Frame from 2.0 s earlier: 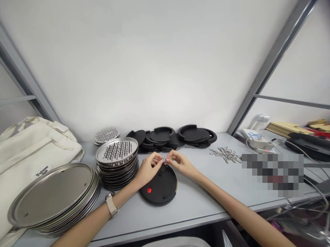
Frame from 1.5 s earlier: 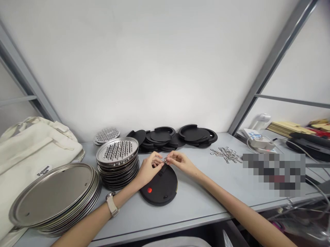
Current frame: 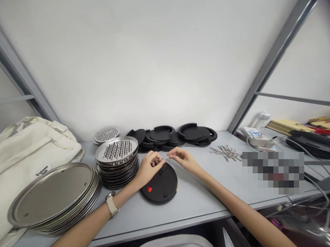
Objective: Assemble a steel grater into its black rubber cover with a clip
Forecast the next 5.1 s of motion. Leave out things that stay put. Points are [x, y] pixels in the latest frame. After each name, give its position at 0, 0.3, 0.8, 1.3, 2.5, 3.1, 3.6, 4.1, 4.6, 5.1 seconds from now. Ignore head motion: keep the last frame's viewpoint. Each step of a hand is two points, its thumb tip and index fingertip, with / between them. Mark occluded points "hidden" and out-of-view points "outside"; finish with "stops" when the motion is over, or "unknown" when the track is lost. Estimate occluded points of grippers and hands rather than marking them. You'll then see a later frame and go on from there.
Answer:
round black rubber cover with red sticker: [159, 183] [159, 183] [159, 183] [159, 183] [160, 183] [164, 187] [165, 193] stops
small metal clip: [166, 158] [168, 158] [166, 159] [166, 161] [169, 163] [169, 163] [165, 165] [166, 167] [164, 167] [167, 165]
left hand: [164, 161]/[162, 163] [165, 162]/[165, 164] [164, 161]/[164, 161] [163, 162]/[166, 163] [168, 178]/[168, 162] [168, 182]/[161, 165] [164, 167]/[168, 166] [163, 166]/[167, 168] [163, 164]/[165, 165] [167, 162]/[167, 165]
right hand: [170, 156]/[168, 156] [172, 154]/[169, 154] [170, 158]/[169, 158] [172, 162]/[169, 164] [170, 168]/[171, 164] [174, 164]/[172, 165] [170, 166]/[168, 168] [171, 169]/[169, 170] [172, 173]/[167, 167] [172, 167]/[169, 165]

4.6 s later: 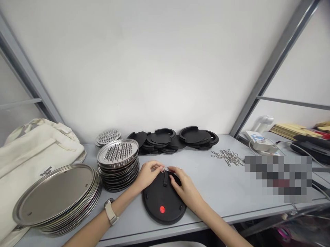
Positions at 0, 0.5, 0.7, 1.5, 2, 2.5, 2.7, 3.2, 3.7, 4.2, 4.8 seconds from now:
right hand: [172, 176]/[167, 170] [172, 170]/[169, 168] [170, 167]/[168, 171] [169, 166]/[167, 167] [168, 165]/[167, 163] [171, 165]/[168, 165] [171, 166]/[167, 167] [168, 169]/[165, 171] [170, 167]/[167, 168] [171, 168]/[168, 170] [171, 169]/[168, 171]

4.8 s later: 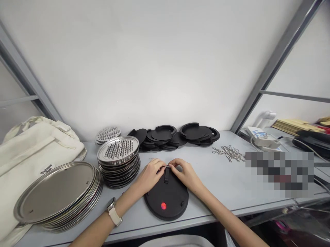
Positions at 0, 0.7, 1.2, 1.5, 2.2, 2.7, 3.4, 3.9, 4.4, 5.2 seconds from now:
left hand: [164, 167]/[167, 169] [163, 167]/[167, 168] [163, 166]/[167, 168] [163, 167]/[166, 168] [163, 168]/[166, 169] [162, 166]/[167, 168] [166, 171]/[166, 169] [169, 183]/[165, 170] [170, 188]/[165, 171] [171, 187]/[165, 171]

